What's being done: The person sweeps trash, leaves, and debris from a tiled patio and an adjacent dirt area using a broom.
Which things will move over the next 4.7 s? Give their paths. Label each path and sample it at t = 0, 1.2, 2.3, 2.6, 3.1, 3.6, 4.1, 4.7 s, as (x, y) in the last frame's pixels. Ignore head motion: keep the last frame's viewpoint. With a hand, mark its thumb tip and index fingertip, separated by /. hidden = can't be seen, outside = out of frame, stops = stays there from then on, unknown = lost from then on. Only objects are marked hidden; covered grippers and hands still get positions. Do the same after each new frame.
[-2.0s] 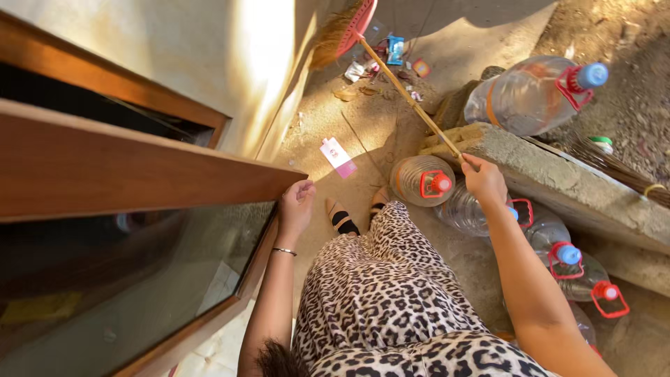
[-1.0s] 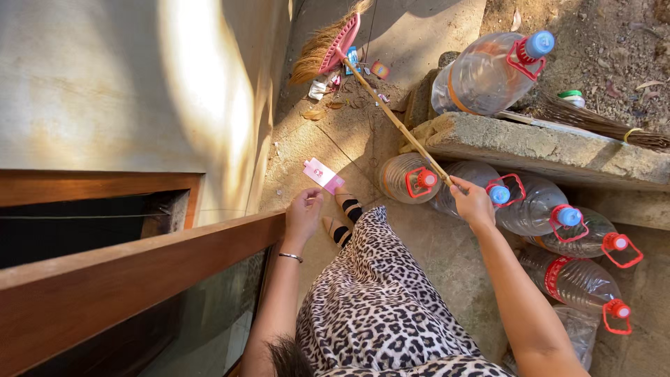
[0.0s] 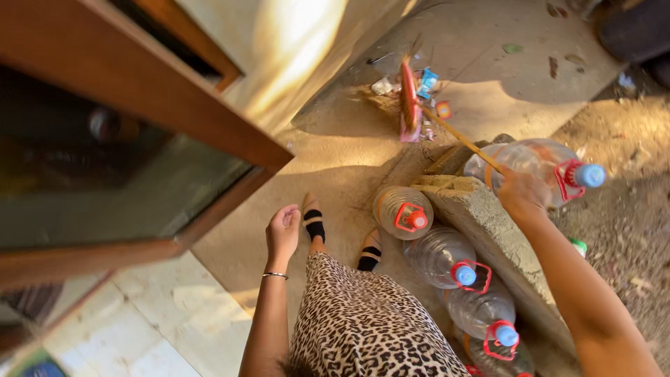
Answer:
pink broom with bamboo handle: (440, 121) (286, 188) (457, 127) (414, 155) (433, 101) (410, 90) (523, 63) outside
pink paper package: (410, 126) (416, 113) (416, 113) (416, 113) (416, 113) (416, 113) (511, 86) (534, 79)
blue snack wrapper: (427, 83) (427, 83) (427, 83) (427, 83) (427, 83) (427, 83) (489, 37) (501, 33)
small orange packet: (443, 110) (443, 110) (443, 110) (443, 110) (443, 110) (443, 110) (453, 101) (453, 101)
small white wrapper: (382, 87) (382, 87) (382, 87) (382, 87) (382, 87) (382, 87) (434, 31) outside
crumpled clear plastic: hidden hidden hidden (442, 70) (442, 70) (442, 70) outside hidden
clear plastic sleeve with white label: (409, 55) (409, 55) (409, 55) (409, 55) (409, 55) (409, 55) (427, 24) (446, 17)
left hand: (297, 211)/(295, 206) (245, 296)/(246, 291) (315, 211)/(313, 206) (332, 186)/(328, 179) (368, 53)/(355, 40) (376, 61)/(373, 68) (348, 108)/(339, 108) (335, 80)/(312, 80)
right hand: (509, 178)/(500, 171) (367, 189)/(360, 184) (516, 179)/(515, 177) (499, 197)/(486, 186) (505, 159)/(498, 149) (475, 135)/(466, 131) (549, 146)/(547, 135) (541, 118)/(547, 115)

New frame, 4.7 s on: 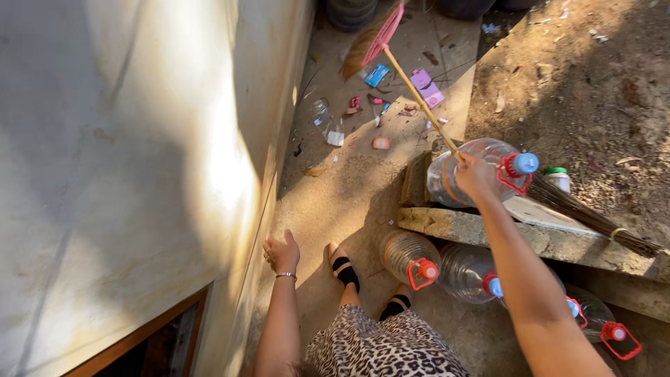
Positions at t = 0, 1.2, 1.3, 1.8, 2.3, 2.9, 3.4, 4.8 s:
pink broom with bamboo handle: (403, 75) (363, 203) (392, 203) (390, 222) (404, 207) (377, 142) (357, 142) (432, 40)
pink paper package: (426, 88) (426, 88) (426, 88) (426, 88) (426, 88) (426, 88) (426, 88) (497, 39)
small orange packet: (381, 143) (381, 143) (381, 143) (381, 143) (381, 143) (381, 143) (381, 143) (444, 124)
small white wrapper: (335, 138) (335, 138) (335, 138) (335, 138) (335, 138) (335, 138) (335, 138) outside
clear plastic sleeve with white label: (321, 115) (321, 115) (321, 115) (321, 115) (321, 115) (321, 115) (321, 115) (501, 44)
left hand: (287, 230)/(269, 238) (299, 209)/(299, 208) (300, 208)/(299, 208) (312, 206)/(311, 205) (309, 204)/(308, 203) (284, 197)/(282, 195) (293, 158)/(290, 158) (315, 18)/(314, 23)
right hand: (461, 163)/(463, 154) (421, 250)/(420, 248) (434, 241)/(432, 235) (453, 275)/(448, 259) (461, 265)/(455, 248) (400, 204)/(401, 200) (392, 169)/(391, 173) (440, 96)/(444, 90)

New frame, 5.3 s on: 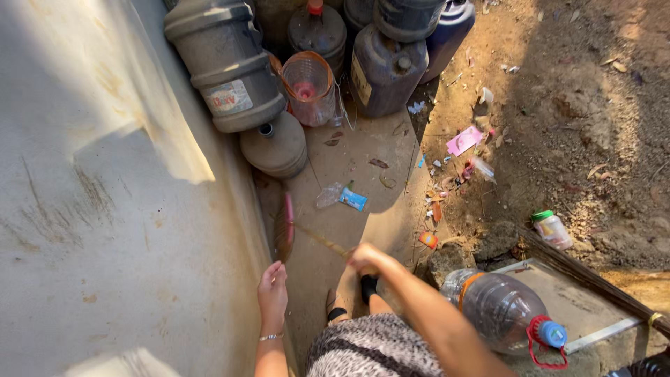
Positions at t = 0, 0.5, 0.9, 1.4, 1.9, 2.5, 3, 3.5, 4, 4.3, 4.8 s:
pink broom with bamboo handle: (312, 235) (457, 204) (311, 264) (297, 246) (285, 215) (359, 207) (435, 155) (364, 142) (438, 120) (441, 129) (483, 155)
blue snack wrapper: (354, 199) (498, 205) (517, 193) stops
crumpled clear plastic: (329, 196) (484, 156) (549, 115) stops
left hand: (281, 265)/(281, 258) (291, 249)/(289, 245) (264, 267)/(262, 264) (260, 297)/(258, 292) (260, 284)/(260, 281) (281, 257)/(280, 255) (303, 195)/(301, 194) (305, 119)/(304, 121) (345, 88)/(344, 91) (399, 79)/(397, 82) (467, 103)/(466, 106)
right hand: (345, 259)/(344, 260) (482, 259)/(483, 244) (367, 298)/(358, 286) (353, 275)/(349, 272) (325, 230)/(326, 232) (406, 209)/(418, 209) (470, 208)/(464, 199) (404, 160)/(402, 165) (450, 177)/(448, 177) (443, 159)/(439, 167) (440, 204)/(455, 204)

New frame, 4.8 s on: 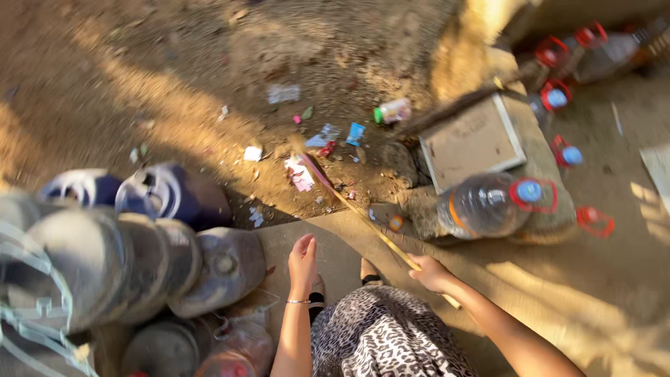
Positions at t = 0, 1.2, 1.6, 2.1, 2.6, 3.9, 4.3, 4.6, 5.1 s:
pink broom with bamboo handle: (358, 215) (365, 235) (422, 297) (392, 240) (364, 230) (391, 243) (397, 192) (453, 272) outside
small orange packet: (396, 222) (396, 222) (396, 222) (382, 196) (367, 168) stops
left hand: (313, 241)/(311, 236) (334, 241)/(334, 239) (330, 239)/(330, 237) (322, 229)/(323, 228) (310, 236)/(311, 233) (326, 225)/(326, 222) (354, 239)/(353, 236) (407, 247)/(403, 242) (531, 296)/(527, 288)
right hand: (415, 276)/(410, 255) (374, 321)/(375, 310) (395, 325)/(391, 329) (392, 325)/(395, 312) (363, 287)/(364, 275) (379, 295)/(388, 282) (401, 298)/(409, 280) (504, 368)/(501, 346) outside

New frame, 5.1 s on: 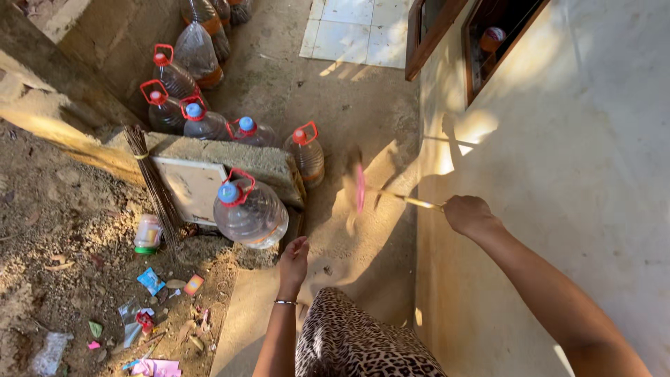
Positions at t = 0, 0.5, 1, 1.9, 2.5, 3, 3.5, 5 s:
pink broom with bamboo handle: (389, 195) (353, 28) (309, 7) outside outside outside outside outside
left hand: (305, 243)/(303, 239) (293, 166)/(293, 166) (288, 79)/(287, 81) outside outside outside outside outside
right hand: (448, 211)/(453, 215) (390, 128)/(387, 137) (365, 67)/(365, 71) outside outside outside outside (366, 10)/(363, 23)

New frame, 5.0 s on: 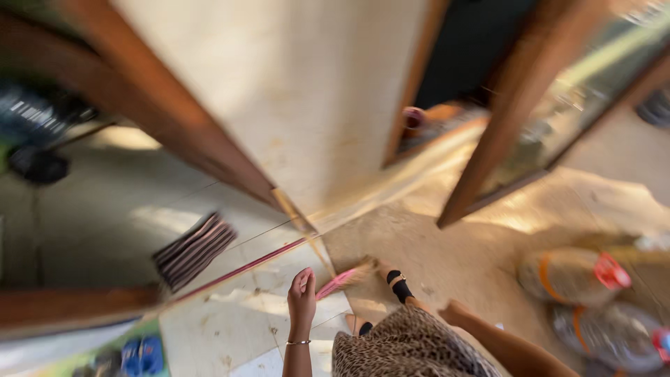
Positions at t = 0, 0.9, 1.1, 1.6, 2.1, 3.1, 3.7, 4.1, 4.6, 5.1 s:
left hand: (310, 276)/(308, 270) (638, 193)/(623, 186) (665, 155)/(652, 146) outside outside outside outside outside outside outside
right hand: (433, 310)/(442, 305) (639, 239)/(655, 236) outside outside outside outside outside outside outside outside

